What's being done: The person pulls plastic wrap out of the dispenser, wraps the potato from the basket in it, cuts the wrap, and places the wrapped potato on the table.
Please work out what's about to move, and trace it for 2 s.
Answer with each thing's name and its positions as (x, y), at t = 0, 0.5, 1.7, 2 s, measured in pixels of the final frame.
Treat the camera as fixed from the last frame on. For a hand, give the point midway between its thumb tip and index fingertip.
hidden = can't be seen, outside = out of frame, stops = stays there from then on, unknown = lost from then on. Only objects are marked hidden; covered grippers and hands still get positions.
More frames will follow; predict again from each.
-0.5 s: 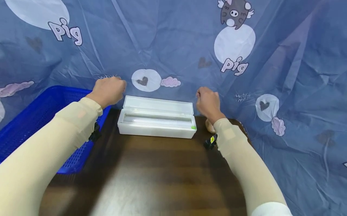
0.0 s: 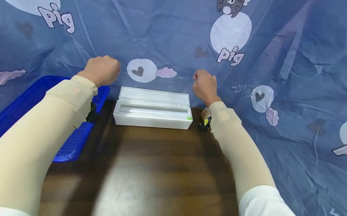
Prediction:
clear plastic wrap sheet: (156, 92) (156, 90) (157, 83) hidden
left hand: (117, 75) (114, 68) (113, 50) unknown
right hand: (193, 79) (196, 76) (204, 63) unknown

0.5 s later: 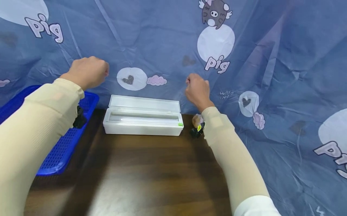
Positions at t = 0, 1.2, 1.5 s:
left hand: (104, 77) (102, 59) unknown
right hand: (185, 84) (192, 71) unknown

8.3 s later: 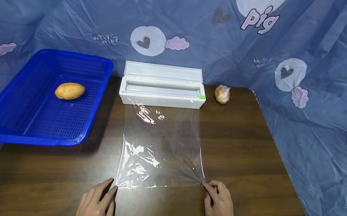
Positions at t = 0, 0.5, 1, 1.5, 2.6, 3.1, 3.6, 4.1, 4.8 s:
yellow potato: (69, 91) (69, 91) (69, 91) (69, 91) (70, 91) (72, 91) (73, 90) (88, 73) (160, 131)
left hand: (115, 187) (115, 185) (117, 187) (106, 172) (72, 87) (76, 92) (76, 91) (94, 75) (160, 128)
right hand: (203, 183) (203, 183) (203, 184) (208, 180) (202, 131) (201, 130) (201, 127) (195, 119) (173, 130)

